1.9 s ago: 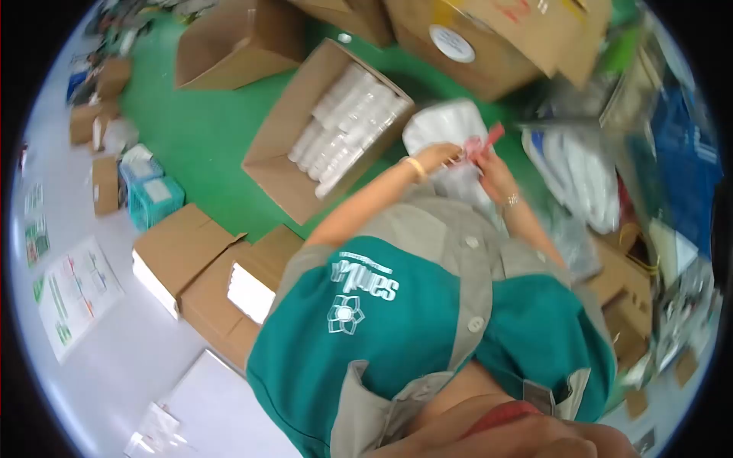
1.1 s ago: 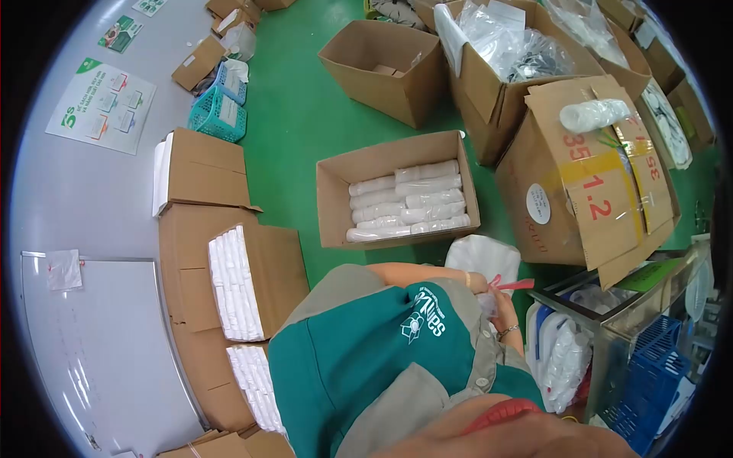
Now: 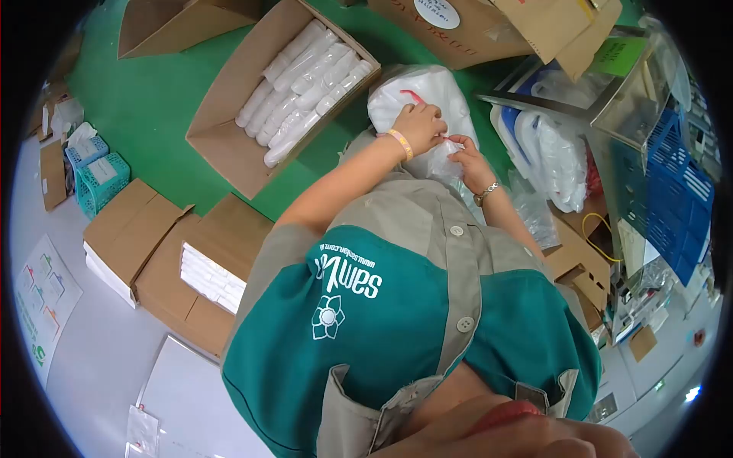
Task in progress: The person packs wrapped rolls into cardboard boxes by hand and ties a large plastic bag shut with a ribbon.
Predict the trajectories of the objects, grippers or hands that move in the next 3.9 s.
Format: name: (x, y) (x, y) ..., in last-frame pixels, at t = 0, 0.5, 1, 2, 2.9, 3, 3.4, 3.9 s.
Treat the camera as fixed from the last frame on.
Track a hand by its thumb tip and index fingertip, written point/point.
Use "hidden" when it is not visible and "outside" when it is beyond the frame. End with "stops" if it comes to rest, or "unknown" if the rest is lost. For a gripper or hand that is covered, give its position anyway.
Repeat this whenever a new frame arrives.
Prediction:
red ribbon: (415, 97) (442, 125) (416, 148) (205, 172) (330, 139) (347, 130) (377, 129) (365, 152)
large clear plastic bag of rolls: (424, 114) (448, 81) (389, 127) (203, 214) (318, 154) (337, 148) (361, 147) (370, 151)
left hand: (252, 155)/(272, 123) (390, 139)/(390, 127) (414, 173)/(410, 172) (390, 158)/(393, 167) (310, 154)/(327, 158) (332, 154)/(344, 160) (386, 155)/(380, 146) (385, 171)/(395, 176)
right hand: (465, 142)/(456, 145) (505, 139)/(501, 140) (400, 150)/(400, 151) (388, 146)/(387, 147) (392, 140)/(385, 141) (398, 143)/(391, 143) (406, 158)/(398, 150) (413, 166)/(406, 160)

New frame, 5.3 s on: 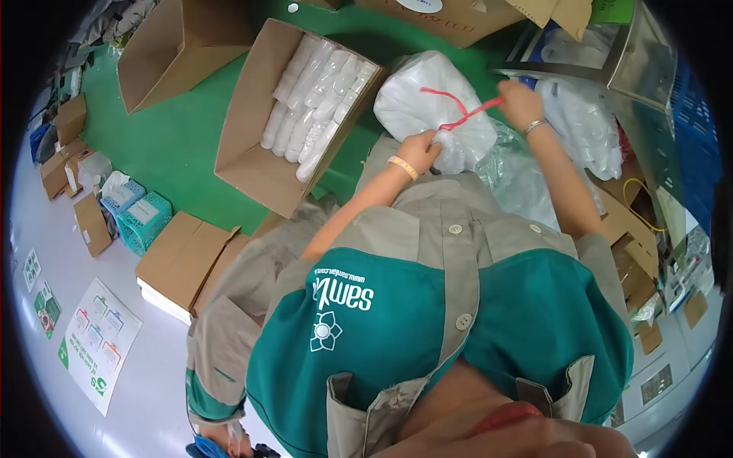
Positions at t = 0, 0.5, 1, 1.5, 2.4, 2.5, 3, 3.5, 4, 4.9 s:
red ribbon: (464, 116) (432, 105) (405, 106) (521, 99) hidden hidden hidden hidden hidden hidden
large clear plastic bag of rolls: (431, 108) (426, 99) (434, 102) (422, 135) (500, 234) (509, 269) (512, 265) (442, 118) (451, 114) (343, 136)
left hand: (461, 144)/(457, 148) (442, 139)/(440, 133) (433, 133)/(432, 126) (434, 135)/(429, 130) (442, 131)/(434, 124) (444, 129)/(435, 122) (444, 130)/(436, 123) (430, 137)/(423, 130) (438, 128)/(437, 118) (469, 133)/(474, 117)
right hand: (472, 129)/(467, 128) (462, 102)/(459, 105) (467, 94)/(466, 108) (482, 110)/(479, 108) (459, 111)/(458, 110) (465, 108)/(465, 106) (473, 106)/(476, 110) (527, 105)/(527, 104) (449, 115)/(443, 113) (624, 150)/(603, 133)

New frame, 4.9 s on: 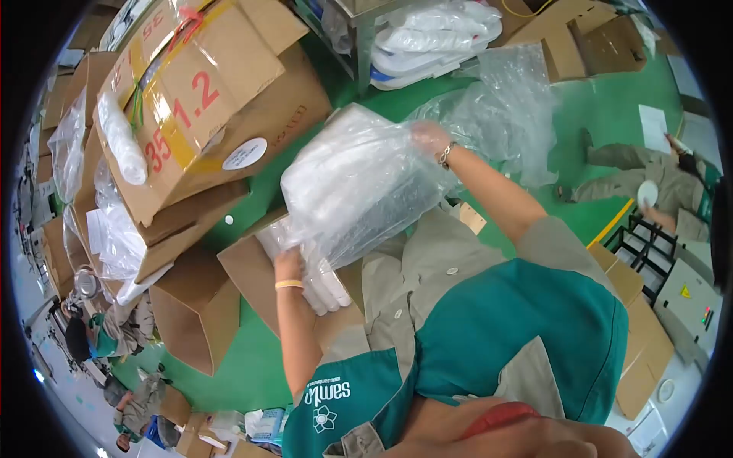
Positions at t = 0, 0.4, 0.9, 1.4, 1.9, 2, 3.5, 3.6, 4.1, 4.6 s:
large clear plastic bag of rolls: (355, 183) (379, 166) (357, 256) (406, 374) (306, 283) (301, 279) (566, 291) stops
open cardboard box of rolls: (292, 281) (292, 281) (292, 281) (292, 281) (292, 281) (292, 281) (292, 281) (292, 281) (566, 106) (539, 92)
left hand: (449, 153)/(449, 139) (422, 141)/(412, 140) (411, 178)/(405, 166) (397, 126)/(405, 119) (339, 130)/(345, 131) (347, 121)/(351, 119) (383, 103)/(380, 108) (399, 77)/(399, 81) (439, 59)/(443, 67) (447, 94)/(453, 90)
right hand: (548, 89)/(525, 89) (540, 16)/(529, 14) (528, 118)/(520, 116) (502, 31)/(501, 27) (527, 165)/(533, 147) (525, 155)/(528, 131) (503, 172)/(501, 171) (508, 168)/(509, 168) (525, 210)/(523, 205) (547, 189)/(548, 186)

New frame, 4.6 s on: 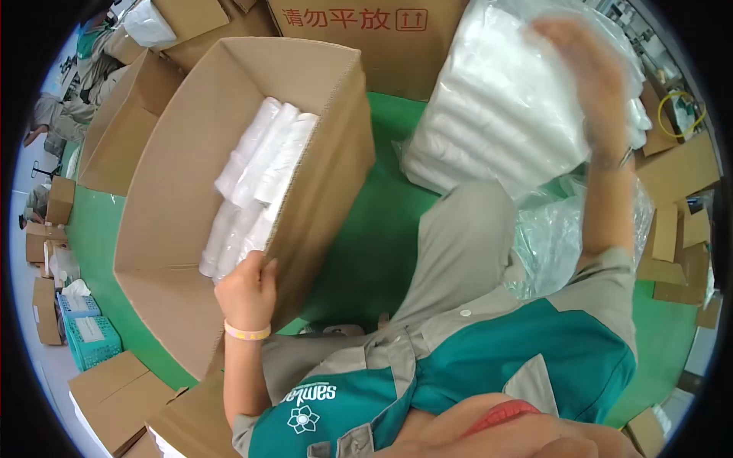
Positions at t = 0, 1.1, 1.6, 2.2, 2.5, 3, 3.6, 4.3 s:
open cardboard box of rolls: (246, 195) (531, 153) (531, 153) (366, 249) (372, 229) (328, 279) (385, 234) (372, 316)
wrapped white roll: hidden hidden hidden (281, 238) (297, 241) (299, 290) (353, 283) (388, 376)
left hand: (265, 270)/(263, 257) (258, 225)/(246, 223) (344, 209)/(335, 185) (418, 359)/(416, 349) (446, 376)/(448, 372) (348, 367)/(345, 368) (390, 357)/(390, 360) (404, 368)/(399, 369)
right hand: (399, 164)/(396, 158) (434, 128)/(437, 132) (416, 133)/(413, 119) (473, 296)/(459, 295) (477, 316)/(475, 317) (365, 301)/(360, 301) (355, 210)/(352, 202) (340, 157)/(338, 150)

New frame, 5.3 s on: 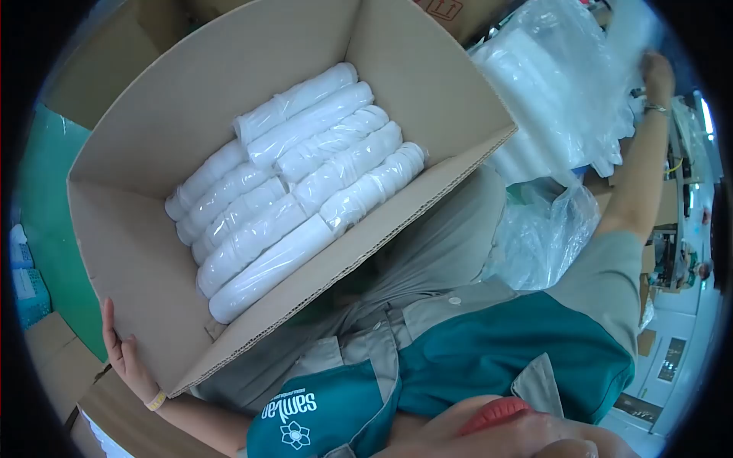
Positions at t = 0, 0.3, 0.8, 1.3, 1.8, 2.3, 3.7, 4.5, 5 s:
open cardboard box of rolls: (349, 124) (294, 115) (324, 107) (318, 117) (224, 177) (239, 157) (534, 197) (236, 172) (470, 115)
wrapped white roll: hidden outside (261, 76) stops
wrapped white roll: hidden hidden hidden hidden hidden hidden (535, 83) (151, 143) (151, 143)

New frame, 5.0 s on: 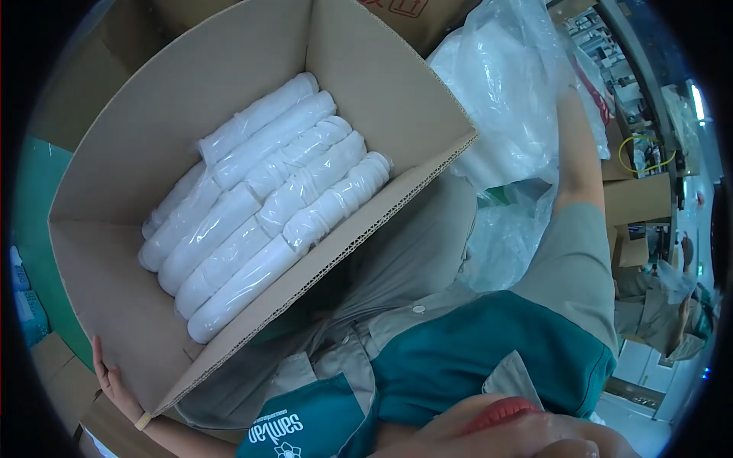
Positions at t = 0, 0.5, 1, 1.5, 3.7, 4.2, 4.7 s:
open cardboard box of rolls: (261, 206) (331, 127) (381, 112) (196, 307) (305, 180) stops
wrapped white roll: hidden (668, 127) (503, 102) (200, 280) stops
wrapped white roll: hidden hidden hidden hidden (361, 141) (279, 233) (279, 233)
wrapped white roll: hidden hidden hidden hidden hidden (476, 2) (378, 58)
left hand: (134, 362)/(109, 324) (118, 364)/(98, 325) (116, 359)/(97, 318) (137, 361)/(113, 327) (127, 360)/(107, 323) (130, 352)/(108, 319) (138, 365)/(111, 327)
right hand: outside (564, 76)/(559, 73) unknown

